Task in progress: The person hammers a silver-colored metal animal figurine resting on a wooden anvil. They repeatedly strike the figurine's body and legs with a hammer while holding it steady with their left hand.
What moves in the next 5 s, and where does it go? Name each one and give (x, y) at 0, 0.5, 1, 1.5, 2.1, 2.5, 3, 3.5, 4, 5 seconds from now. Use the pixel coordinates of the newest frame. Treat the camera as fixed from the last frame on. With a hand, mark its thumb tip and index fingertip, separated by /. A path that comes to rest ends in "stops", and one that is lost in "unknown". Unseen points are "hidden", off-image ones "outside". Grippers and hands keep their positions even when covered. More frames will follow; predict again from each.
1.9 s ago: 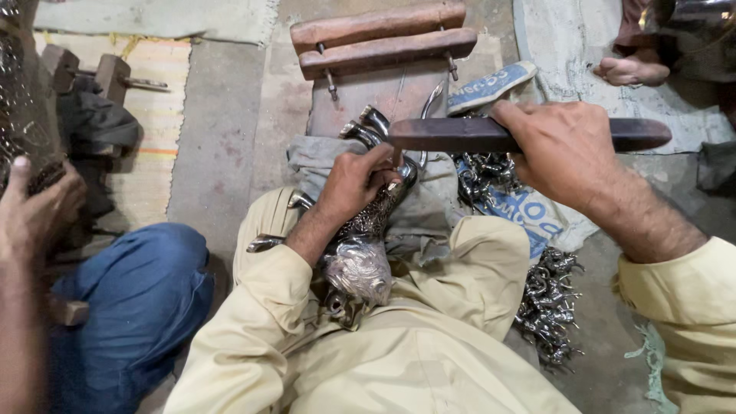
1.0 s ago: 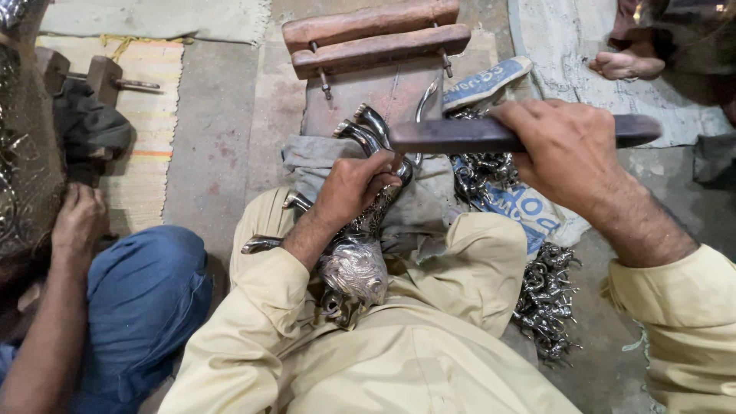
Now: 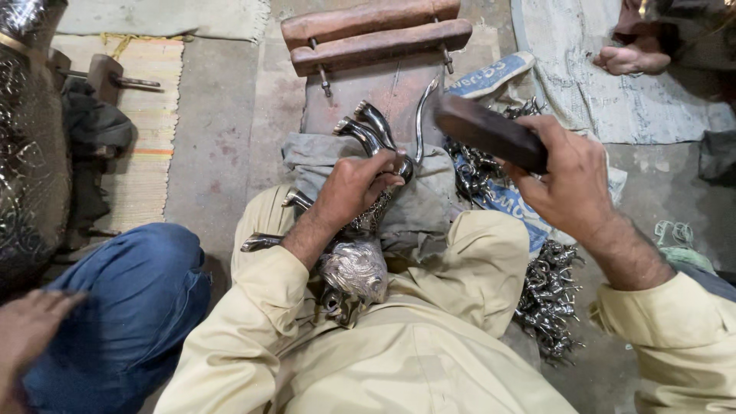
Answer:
dark wooden mallet stick: (500, 136) (528, 168) (531, 184) (516, 194) (516, 201) (520, 196) (518, 180) (520, 204) (517, 199) (512, 198)
small rusty chisel: (393, 169) (390, 174) (394, 174) (391, 175) (397, 172) (396, 175) (403, 171) (405, 173) (406, 175) (413, 181)
left hand: (402, 181)/(396, 160) (393, 186)/(400, 168) (399, 180)/(400, 158) (388, 181)/(402, 168) (397, 187)/(403, 170) (393, 182)/(409, 165) (393, 180)/(409, 170) (399, 185)/(409, 171) (399, 182)/(415, 172) (400, 182)/(414, 176)
right hand: (508, 159)/(518, 120) (514, 180)/(506, 149) (524, 201)/(509, 163) (511, 204)/(498, 167) (513, 214)/(507, 175) (516, 202)/(506, 172) (528, 191)/(533, 163) (515, 222)/(510, 178) (515, 207)/(513, 177) (522, 213)/(527, 186)

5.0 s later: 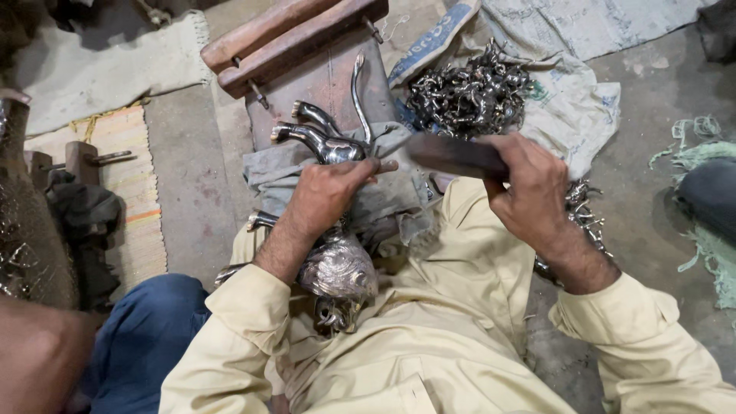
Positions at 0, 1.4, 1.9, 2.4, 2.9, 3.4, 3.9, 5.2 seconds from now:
dark wooden mallet stick: (474, 158) (478, 227) (463, 216) (445, 174) (457, 160) (452, 155) (426, 147) (461, 171)
small rusty chisel: (375, 170) (295, 193) (331, 184) (348, 190) (369, 193) (352, 195) (328, 210) (359, 199)
left hand: (363, 175)/(374, 165) (318, 217)/(307, 194) (342, 205)/(332, 187) (354, 207)/(343, 179) (361, 212)/(364, 187) (349, 212)/(347, 186) (342, 219)/(329, 206) (354, 215)/(354, 194)
right hand: (490, 170)/(483, 141) (461, 226)/(453, 221) (453, 232)/(443, 214) (442, 200)/(446, 170) (458, 191)/(461, 159) (464, 168)/(440, 137) (431, 156)/(408, 139) (470, 185)/(450, 153)

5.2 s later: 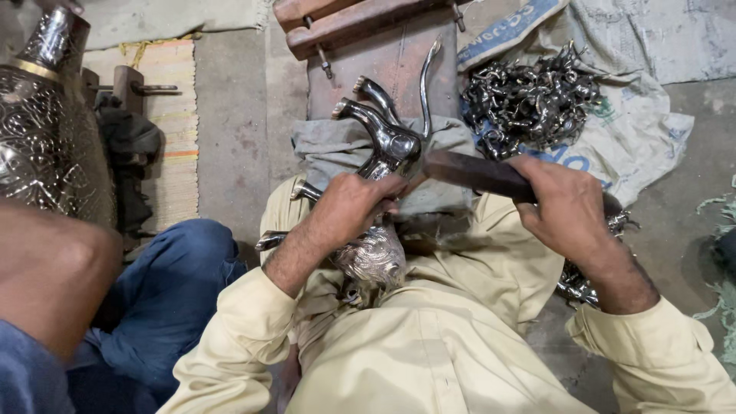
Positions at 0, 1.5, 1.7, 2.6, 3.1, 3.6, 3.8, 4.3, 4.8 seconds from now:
dark wooden mallet stick: (517, 184) (508, 175) (491, 124) (505, 187) (484, 141) (462, 165) (505, 179) (503, 187) (472, 145)
small rusty chisel: (403, 191) (393, 191) (383, 190) (400, 196) (363, 191) (382, 190) (391, 195) (399, 194) (379, 186)
left hand: (394, 207)/(398, 185) (389, 212)/(385, 189) (387, 210)/(382, 182) (390, 216)/(395, 191) (375, 204)/(360, 188) (385, 212)/(380, 183) (391, 213)/(391, 188) (392, 215)/(401, 186) (382, 205)/(376, 175)
right hand: (523, 200)/(512, 162) (515, 190)/(500, 161) (502, 180)/(493, 143) (519, 202)/(503, 170) (484, 146)/(465, 127) (463, 194)/(473, 157) (507, 195)/(497, 159) (514, 206)/(515, 172) (493, 173)/(486, 138)

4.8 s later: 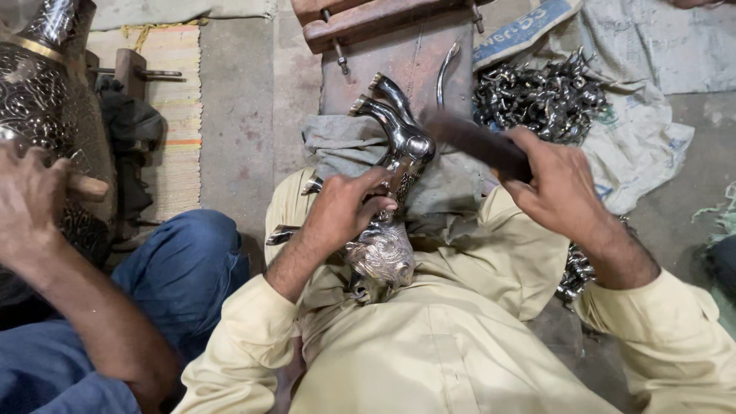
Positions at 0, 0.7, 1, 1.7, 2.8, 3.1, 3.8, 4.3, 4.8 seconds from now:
dark wooden mallet stick: (489, 149) (473, 95) (519, 177) (505, 149) (499, 159) (519, 187) (495, 137) (484, 125) (481, 135)
small rusty chisel: (392, 184) (375, 183) (408, 193) (390, 185) (394, 190) (401, 190) (384, 176) (354, 174) (379, 180)
left hand: (394, 203)/(391, 173) (385, 196)/(372, 172) (403, 212)/(410, 186) (390, 204)/(388, 179) (390, 209)/(393, 186) (395, 211)/(403, 183) (386, 195)/(382, 169) (367, 185)/(359, 173) (384, 199)/(378, 175)
right hand: (508, 179)/(503, 144) (484, 127)/(486, 90) (528, 191)/(515, 156) (506, 163)/(489, 128) (517, 172)/(499, 138) (525, 200)/(509, 169) (493, 155)/(478, 120) (481, 140)/(453, 116) (501, 162)/(485, 123)

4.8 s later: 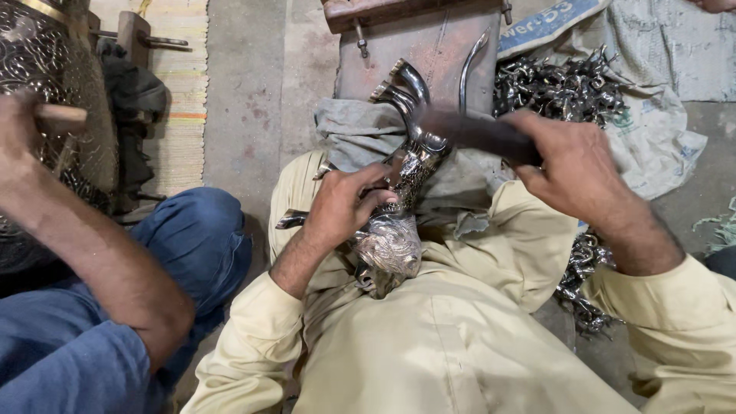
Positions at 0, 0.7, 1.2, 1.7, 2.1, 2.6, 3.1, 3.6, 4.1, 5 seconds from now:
dark wooden mallet stick: (500, 138) (512, 153) (494, 119) (475, 132) (506, 143) (507, 173) (501, 124) (473, 99) (531, 256) (458, 244)
small rusty chisel: (392, 177) (406, 183) (374, 167) (380, 166) (404, 181) (407, 178) (394, 169) (347, 165) (302, 168) (236, 190)
silver metal lion figurine: (403, 193) (403, 193) (403, 193) (403, 193) (403, 193) (403, 193) (403, 193) (403, 193) (395, 184) (392, 180)
left hand: (395, 197)/(391, 172) (401, 200)/(405, 178) (385, 192)/(377, 177) (386, 195)/(380, 171) (398, 206)/(402, 178) (402, 202)/(405, 171) (393, 195)/(390, 173) (370, 183)/(360, 170) (313, 183)/(309, 171) (246, 197)/(262, 196)
right hand: (519, 167)/(506, 126) (527, 176)/(521, 139) (492, 131)/(465, 107) (481, 155)/(470, 117) (516, 166)/(508, 133) (517, 198)/(522, 167) (498, 140)/(486, 103) (476, 115)/(443, 89) (526, 249)/(531, 232) (453, 98)/(458, 107)

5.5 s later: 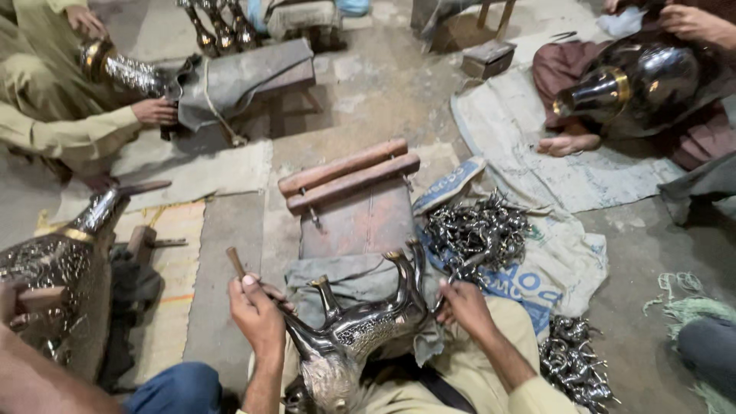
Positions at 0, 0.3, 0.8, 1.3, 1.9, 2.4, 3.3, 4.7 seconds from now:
dark wooden mallet stick: (437, 386) (437, 386) (437, 386) (476, 379) (527, 369) (489, 242) (483, 234) (474, 250)
small rusty chisel: (239, 270) (282, 214) (293, 214) (347, 272) (418, 253) (421, 252) (420, 254) (395, 259)
silver metal lion figurine: (359, 331) (366, 306) (368, 301) (363, 307) stops
left hand: (248, 276)/(258, 280) (285, 221)/(292, 228) (294, 219)/(296, 221) (363, 284)/(357, 265) (425, 276)/(417, 255) (425, 272)/(419, 252) (422, 277)/(416, 257) (409, 275)/(401, 264)
right hand: (442, 281)/(439, 298) (452, 294)/(445, 310) (469, 319)/(457, 326) (412, 384)/(412, 372) (525, 351)/(513, 364) (504, 264)/(499, 234) (486, 254)/(476, 225) (484, 278)/(484, 252)

